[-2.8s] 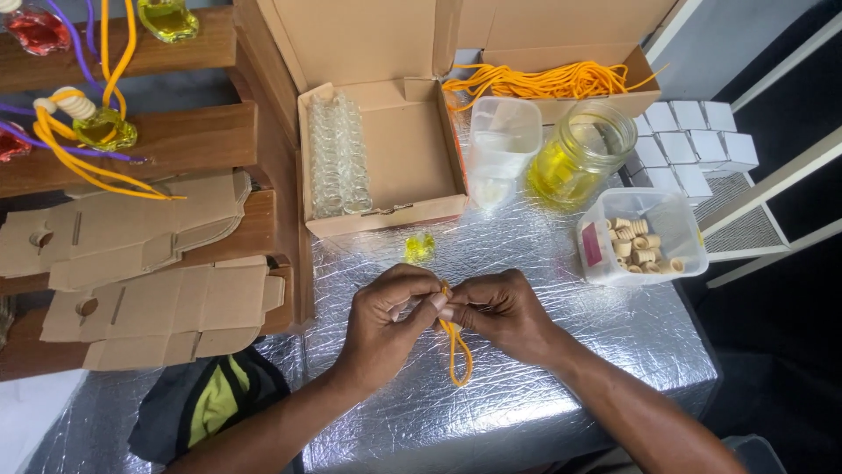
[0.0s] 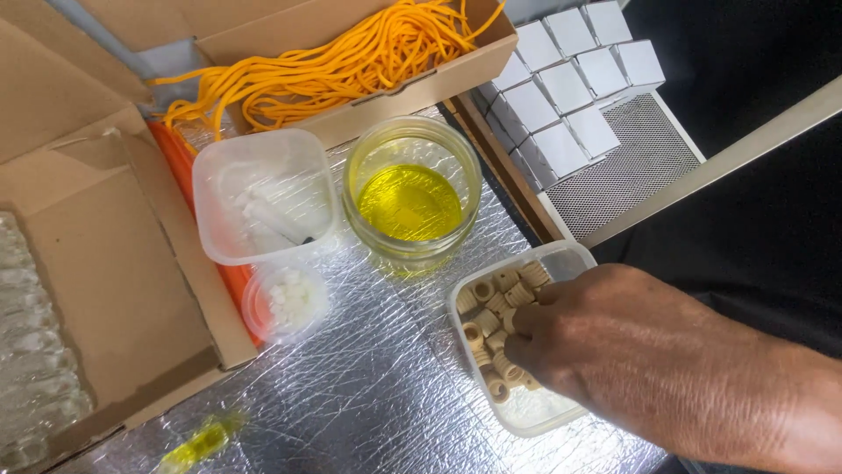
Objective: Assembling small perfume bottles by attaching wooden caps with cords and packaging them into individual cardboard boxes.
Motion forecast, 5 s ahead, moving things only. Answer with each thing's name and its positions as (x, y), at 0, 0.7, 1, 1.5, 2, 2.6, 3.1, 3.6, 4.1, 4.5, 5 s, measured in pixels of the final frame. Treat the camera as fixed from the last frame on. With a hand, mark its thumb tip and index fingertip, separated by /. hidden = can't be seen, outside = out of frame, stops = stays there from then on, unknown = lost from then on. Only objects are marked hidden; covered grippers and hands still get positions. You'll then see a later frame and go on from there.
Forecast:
right hand: (543, 382)/(535, 367) outside outside outside outside outside outside outside outside outside outside

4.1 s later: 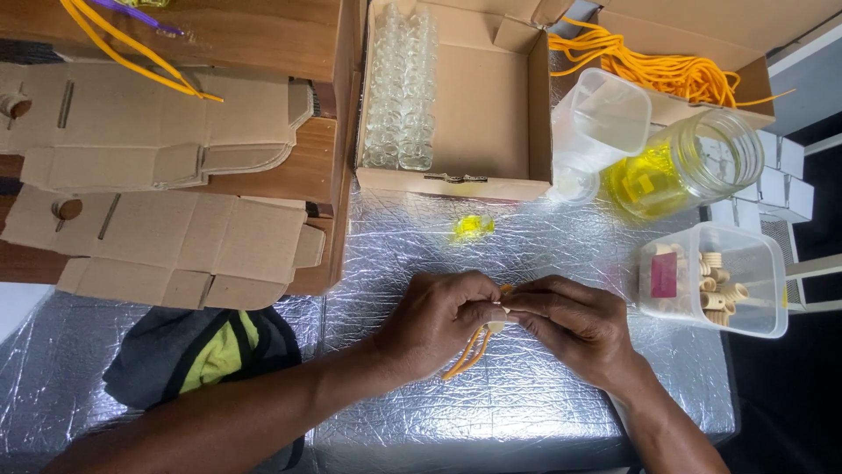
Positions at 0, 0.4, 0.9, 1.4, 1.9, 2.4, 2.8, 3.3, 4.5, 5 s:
orange cord: (472, 349) (476, 361) (673, 321) (580, 295) (516, 269) (532, 288) (548, 325) (543, 312) (535, 252) (507, 249)
ribbed wooden cap: (496, 325) hidden hidden hidden (494, 276) (492, 276) (496, 274) (508, 248) (503, 246) (500, 249)
small wooden bead: (507, 309) (511, 313) (517, 331) (511, 302) (506, 274) (513, 266) (519, 259) (526, 250) (517, 244) hidden
left hand: (490, 304)/(498, 304) (507, 317)/(520, 308) (520, 339)/(528, 329) (508, 308)/(515, 308) (499, 291)/(502, 269) (492, 283)/(492, 268) (484, 276)/(493, 248) (478, 260)/(477, 220) (472, 256)/(481, 239) (471, 257)/(477, 243)
right hand: (512, 306)/(500, 304) (527, 310)/(513, 314) outside (672, 299)/(685, 263) (522, 268)/(503, 262) (514, 280)/(498, 275) (508, 275)/(494, 260) (510, 258)/(506, 230) (500, 249)/(494, 235) (494, 256)/(493, 242)

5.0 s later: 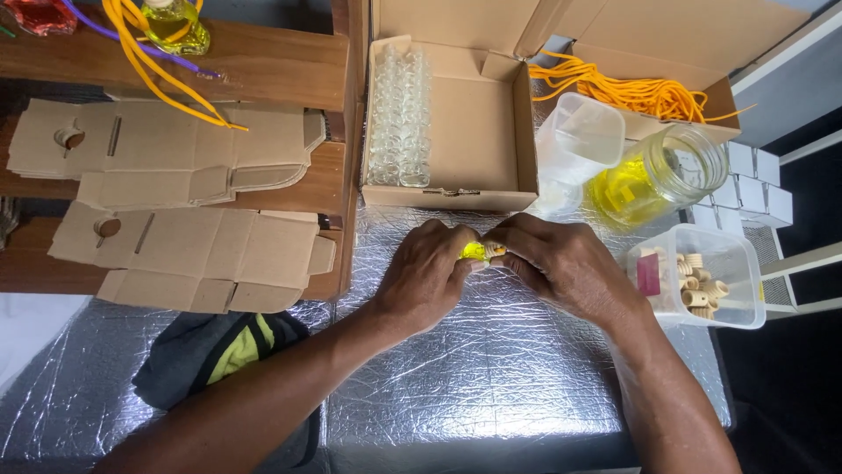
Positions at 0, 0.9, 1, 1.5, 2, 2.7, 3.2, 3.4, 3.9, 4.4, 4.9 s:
small bottle of yellow perfume: (472, 250) (471, 252) (470, 251) (470, 251) (471, 252) (467, 255) (466, 256) (466, 257) (463, 234) (456, 223) (464, 241)
orange cord: (499, 250) (502, 250) hidden hidden hidden hidden hidden (541, 332) (503, 226) (471, 242) (488, 248)
ribbed wooden cap: (492, 250) (492, 250) (491, 250) (494, 249) (493, 250) (488, 252) (485, 254) (482, 245) (473, 223) (454, 212) (479, 231)
left hand: (467, 263)/(472, 250) (469, 265)/(476, 251) (467, 263)/(476, 249) (464, 264)/(474, 249) (467, 264)/(475, 251) (467, 265)/(472, 251) (465, 265)/(471, 250) (461, 267)/(470, 252) (464, 248)/(472, 210) (453, 234)/(456, 199) (463, 256)/(470, 213)
right hand: (487, 257)/(486, 245) (478, 262)/(481, 235) (479, 266)/(478, 231) (485, 263)/(488, 235) (489, 260)/(491, 245) (478, 244)/(491, 262) (484, 251)/(486, 253) (483, 252)/(490, 267) (507, 231)/(503, 228) (482, 263)/(480, 269) (475, 254)/(484, 228)

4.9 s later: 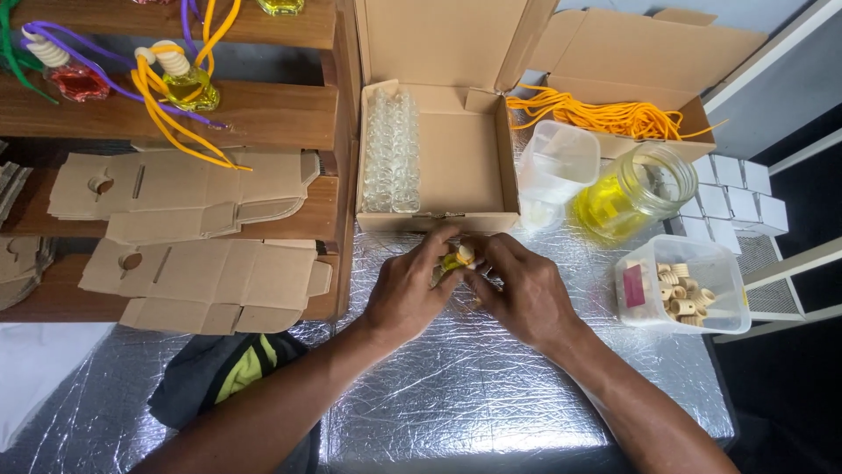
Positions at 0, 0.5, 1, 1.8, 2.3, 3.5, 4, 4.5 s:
orange cord: (471, 265) (576, 305) (518, 302) stops
small wooden bead: (455, 251) (464, 255) (472, 260) stops
small foldable cardboard box: (208, 284) (208, 284) (208, 284) (208, 284) (247, 299) (215, 341) (400, 429) (479, 402)
left hand: (453, 275)/(457, 234) (451, 270)/(457, 243) (398, 283)/(429, 271) (250, 334)/(256, 304) (243, 303)/(239, 313) (157, 431)/outside (367, 416)/(345, 366) (425, 367)/(414, 325)
right hand: (462, 272)/(469, 247) (460, 266)/(470, 256) (507, 239)/(505, 245) (355, 324)/(331, 306) (346, 317)/(328, 295) (330, 314)/(324, 312) outside (511, 369)/(519, 333)

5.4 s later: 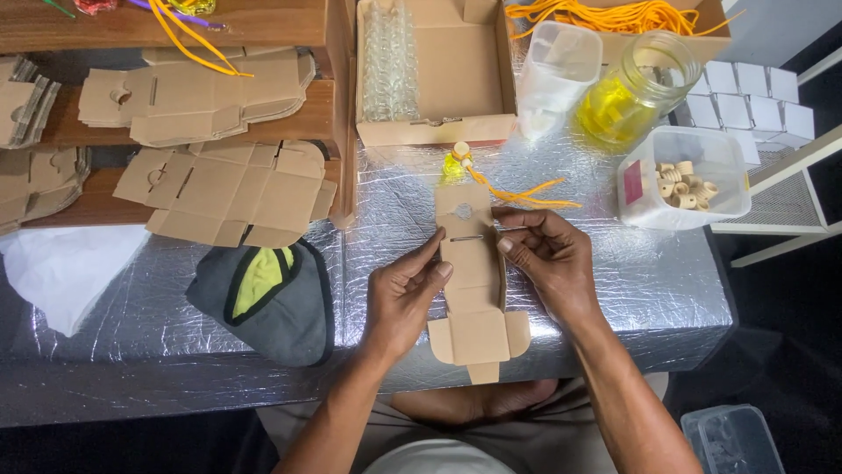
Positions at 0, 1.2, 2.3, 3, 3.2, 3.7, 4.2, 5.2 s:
small foldable cardboard box: (474, 283) (471, 306) (477, 303) (476, 308) (473, 309) (472, 313) (469, 314) (478, 307)
right hand: (499, 241)/(504, 221) (509, 238)/(496, 222) (519, 233)/(512, 221) (521, 234)/(519, 226) (518, 237)/(517, 229) (504, 250)/(493, 241) (488, 257)/(483, 242) (495, 261)/(490, 206)

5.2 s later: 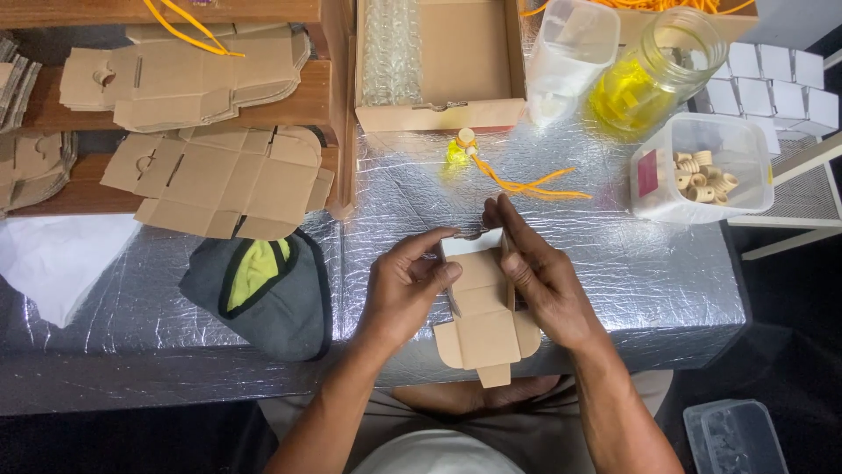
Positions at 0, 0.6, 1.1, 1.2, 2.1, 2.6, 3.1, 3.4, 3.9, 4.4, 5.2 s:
small bottle of yellow perfume: (458, 154) (458, 154) (458, 154) (458, 154) (461, 147) (424, 270) (418, 262) (420, 273) (423, 258) (419, 265) (424, 257)
orange cord: (518, 187) (518, 187) (518, 187) (518, 187) (499, 161) (455, 256) (451, 253) (448, 259) (444, 268) (428, 273) (441, 262)
ribbed wooden cap: (466, 137) (466, 137) (466, 137) (466, 137) (476, 139) (430, 248) hidden hidden hidden hidden hidden
small wooden bead: (471, 151) (471, 151) (471, 151) (471, 151) (486, 145) (441, 250) hidden hidden hidden hidden hidden
small foldable cardboard box: (482, 303) (483, 307) (461, 282) (459, 272) (466, 262) (445, 281) (445, 260) (453, 243) (453, 254) (440, 256) (452, 252)
left hand: (457, 271)/(455, 234) (450, 252)/(456, 235) (435, 253)/(440, 235) (437, 258)/(440, 227) (409, 231)/(422, 231) (395, 233)/(421, 227) (397, 227)/(412, 224) (411, 232)/(419, 225) (406, 232)/(415, 220) (402, 232)/(415, 219) (419, 238)/(413, 218)
right hand: (500, 257)/(496, 198) (482, 267)/(479, 201) (443, 319)/(466, 219) (450, 306)/(459, 223) (481, 152)/(474, 129) (443, 263)/(427, 239) (447, 264)/(434, 240) (435, 271)/(413, 271) (468, 251)/(451, 246) (423, 247)/(419, 246) (452, 237)/(450, 226)

